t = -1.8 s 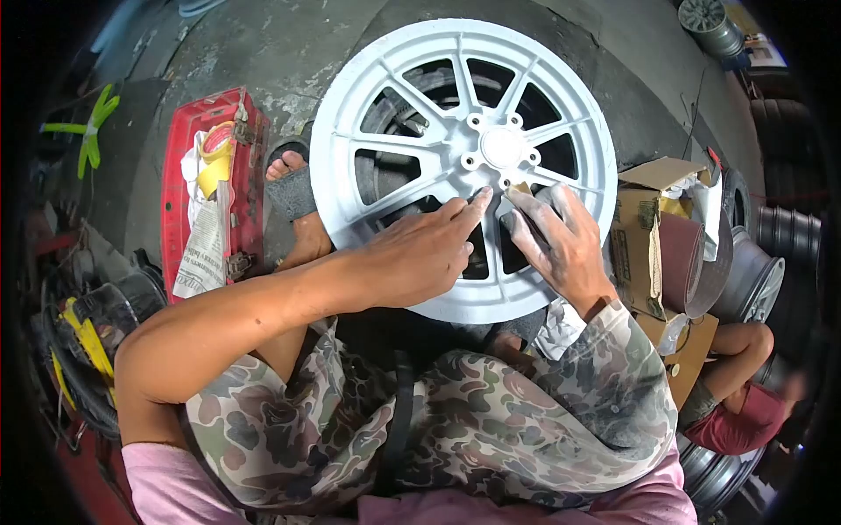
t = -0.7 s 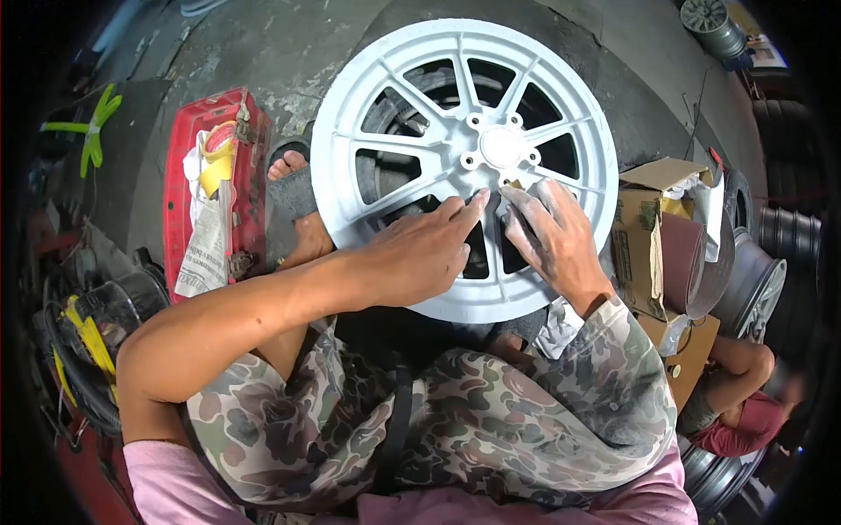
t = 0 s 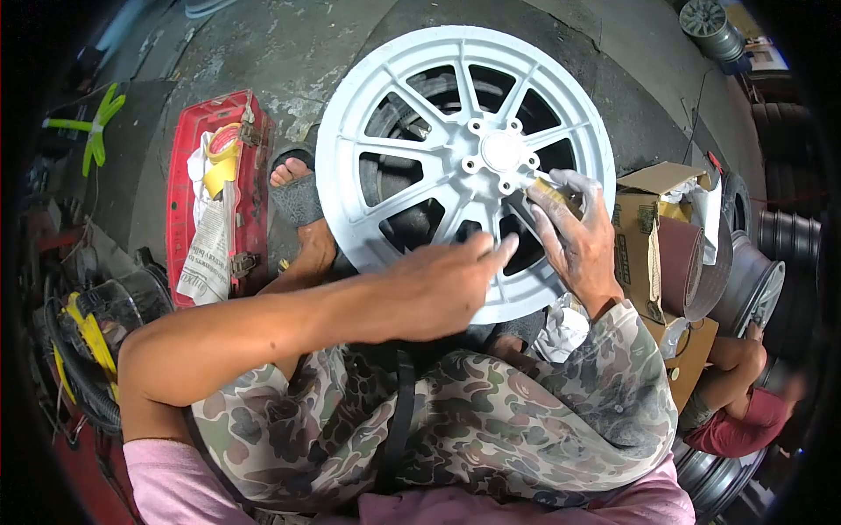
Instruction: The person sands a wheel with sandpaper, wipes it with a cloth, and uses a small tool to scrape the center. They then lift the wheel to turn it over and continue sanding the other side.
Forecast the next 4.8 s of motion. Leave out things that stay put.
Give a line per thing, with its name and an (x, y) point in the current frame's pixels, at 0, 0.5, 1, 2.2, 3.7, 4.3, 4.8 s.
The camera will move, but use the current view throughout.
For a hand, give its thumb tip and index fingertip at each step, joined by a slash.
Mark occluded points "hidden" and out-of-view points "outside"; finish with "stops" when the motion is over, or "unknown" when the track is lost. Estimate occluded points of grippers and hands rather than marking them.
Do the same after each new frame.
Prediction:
small folded sandpaper piece: (549, 194) (493, 189) (489, 205) (503, 220) (551, 183) (551, 190) (519, 236)
left hand: (480, 276)/(492, 226) (456, 312)/(473, 283) (445, 311)/(463, 288) (427, 316)/(435, 309) (439, 286)/(451, 271) (442, 293)/(454, 278) (439, 300)/(457, 284)
right hand: (538, 218)/(536, 188) (510, 222)/(494, 180) (513, 229)/(499, 197) (534, 244)/(515, 218) (549, 212)/(528, 179) (542, 214)/(529, 185) (539, 244)/(525, 222)

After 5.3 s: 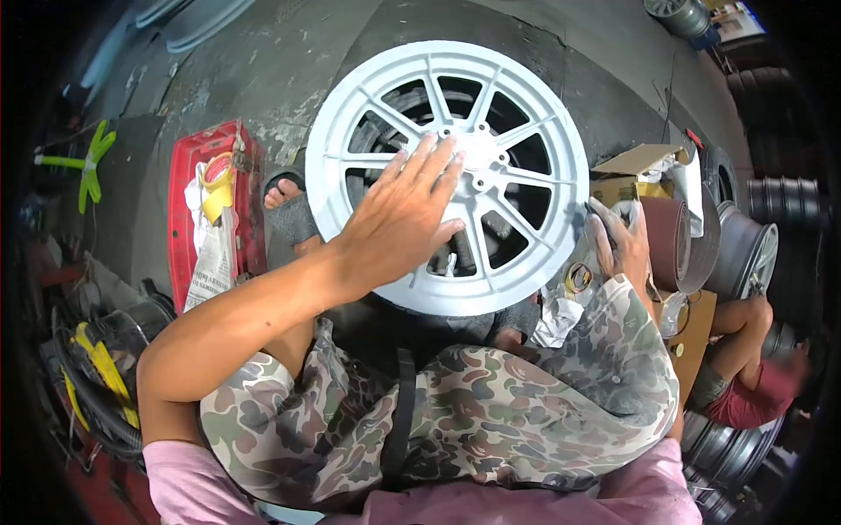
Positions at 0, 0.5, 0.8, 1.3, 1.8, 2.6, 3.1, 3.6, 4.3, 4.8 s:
small folded sandpaper piece: (591, 209) (592, 221) (590, 216) (509, 148) (488, 136) (450, 127) (459, 127) (468, 127) (474, 176) (485, 164)
left hand: (455, 226)/(457, 167) (471, 176)/(469, 130) (482, 169)/(478, 136) (416, 120)/(412, 118) (283, 175)/(288, 177) (308, 195)/(301, 182) (302, 195)/(302, 182) (303, 197)/(302, 184) stops
right hand: (590, 228)/(587, 205) (592, 238)/(597, 224) (605, 221)/(607, 213) (518, 155)/(520, 157) (495, 149)/(501, 150) (464, 130)/(461, 125) (459, 137)/(440, 146) (481, 135)/(474, 122) (494, 193)/(482, 172) (492, 185)/(485, 162)

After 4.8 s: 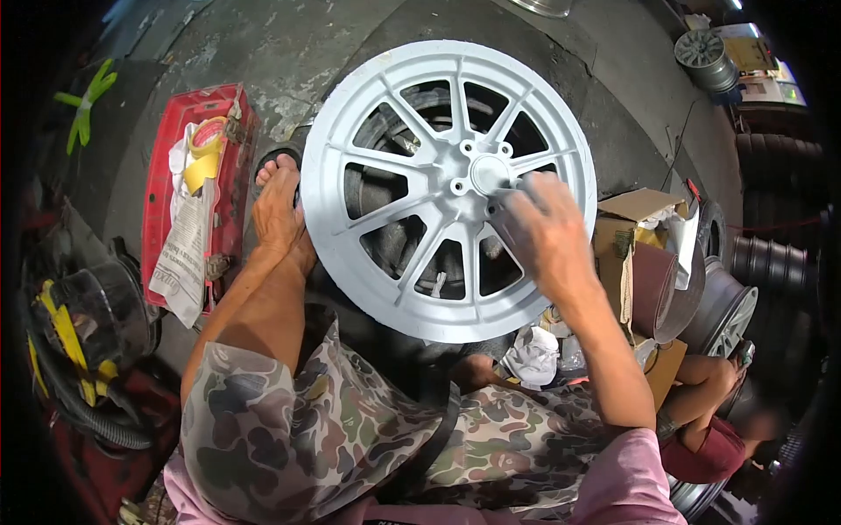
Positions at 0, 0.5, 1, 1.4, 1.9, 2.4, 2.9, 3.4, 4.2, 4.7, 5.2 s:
small folded sandpaper piece: (505, 191) (518, 182) (513, 175) (509, 170) (509, 168) (479, 170) (486, 167) (473, 178) (625, 337) hidden hidden
left hand: (303, 182)/(291, 163) (298, 177)/(285, 158) (288, 178)/(279, 157) (291, 180)/(281, 157) (295, 182)/(286, 162) (296, 173)/(280, 159) (306, 176)/(291, 162) (297, 182)/(287, 163) (280, 129)/(288, 135) (333, 260)/(349, 242) (409, 288)/(405, 270)
right hand: (510, 216)/(509, 192) (521, 182)/(518, 193) (517, 174)/(520, 184) (514, 168)/(520, 182) (513, 164)/(521, 179) (486, 158)/(499, 171) (491, 151)/(507, 168) (476, 174)/(500, 185) (610, 340)/(620, 343) (534, 364)/(542, 366) (516, 389)/(515, 385)

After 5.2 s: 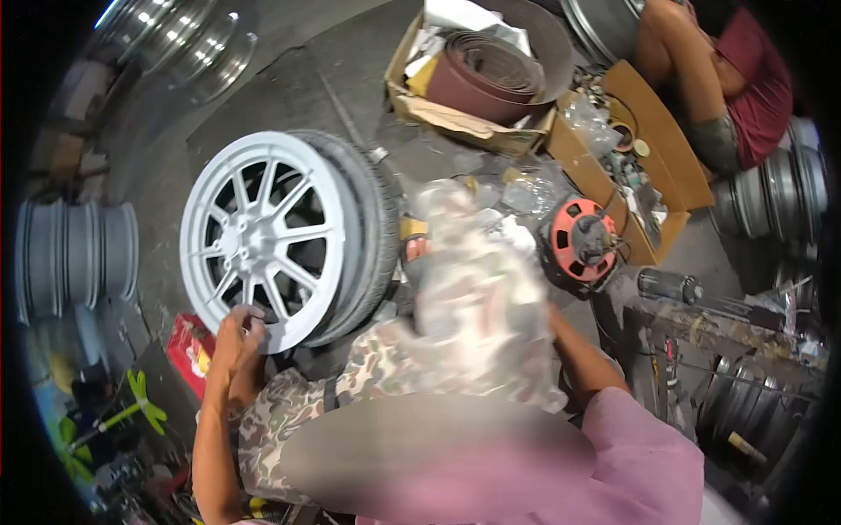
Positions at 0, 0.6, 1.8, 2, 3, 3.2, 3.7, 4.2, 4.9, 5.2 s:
white alloy wheel: (263, 241) (263, 241) (263, 241) (263, 241) (185, 240) (204, 252) (198, 266) (262, 254) (298, 272) (273, 242)
left hand: (261, 326)/(258, 319) (336, 324)/(325, 300) (201, 285)/(195, 281) (200, 308)/(201, 314) (182, 301)/(182, 294) (148, 312)/(149, 304) (139, 270)/(139, 264) (154, 299)/(164, 295) (221, 342)/(220, 335) (216, 319)/(213, 315)
right hand: (485, 289)/(492, 284) (469, 277)/(474, 267) (396, 172)/(409, 163) (301, 156)/(311, 138) (223, 171)/(211, 156) (251, 218)/(225, 207) (240, 251)/(235, 233) (307, 139)/(338, 166) (322, 177)/(340, 177) (302, 155)/(321, 150)

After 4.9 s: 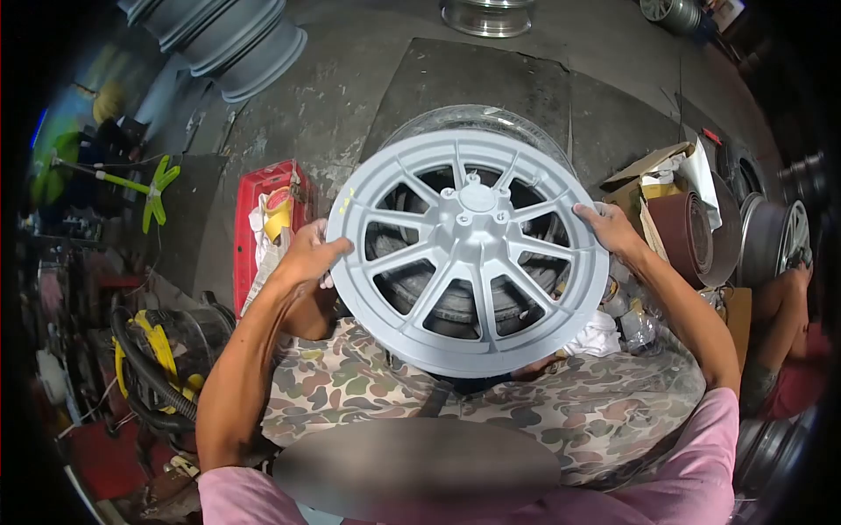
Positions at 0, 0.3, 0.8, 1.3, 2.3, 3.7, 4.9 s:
white alloy wheel: (468, 249) (469, 205) stops
left hand: (350, 244)/(349, 234) (359, 216)/(352, 206) (380, 221)/(361, 214) outside (446, 212)/(447, 192) (466, 144)/(461, 141) (444, 171)/(437, 168)
right hand: (574, 208)/(574, 217) (583, 179)/(584, 186) (579, 199)/(591, 197) (580, 201)/(596, 199) (498, 212)/(495, 193) (500, 166)/(500, 158) (494, 206)/(498, 187)

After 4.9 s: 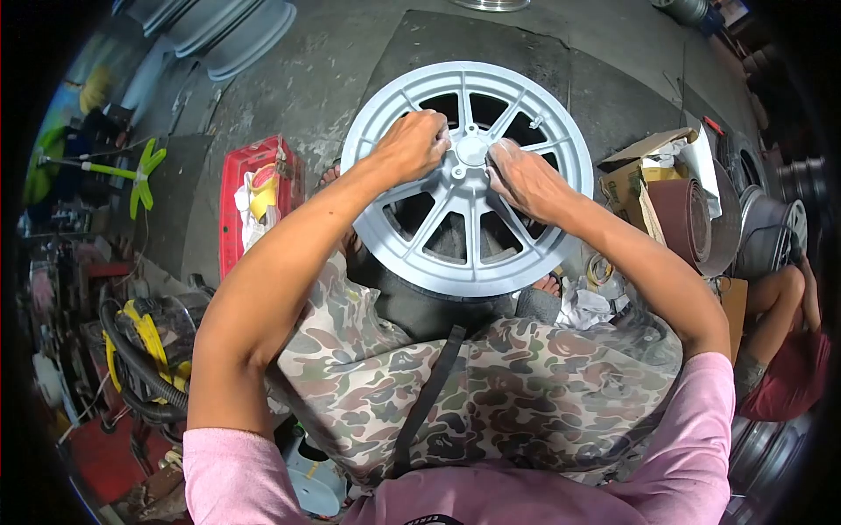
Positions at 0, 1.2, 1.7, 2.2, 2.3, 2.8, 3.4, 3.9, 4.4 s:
left hand: (445, 142)/(438, 139) (473, 135)/(464, 135) (476, 31)/(519, 39) (313, 5)/(333, 29) (296, 70)/(291, 129) (342, 274)/(336, 277) (360, 259)/(364, 248) (364, 258)/(366, 250) (326, 220)/(332, 220)
right hand: (494, 177)/(498, 158) (519, 163)/(517, 174) (463, 56)/(487, 31) (364, 106)/(330, 31) (428, 104)/(390, 49) (654, 212)/(652, 208) (577, 294)/(583, 295) (595, 282)/(588, 284) (658, 203)/(641, 195)

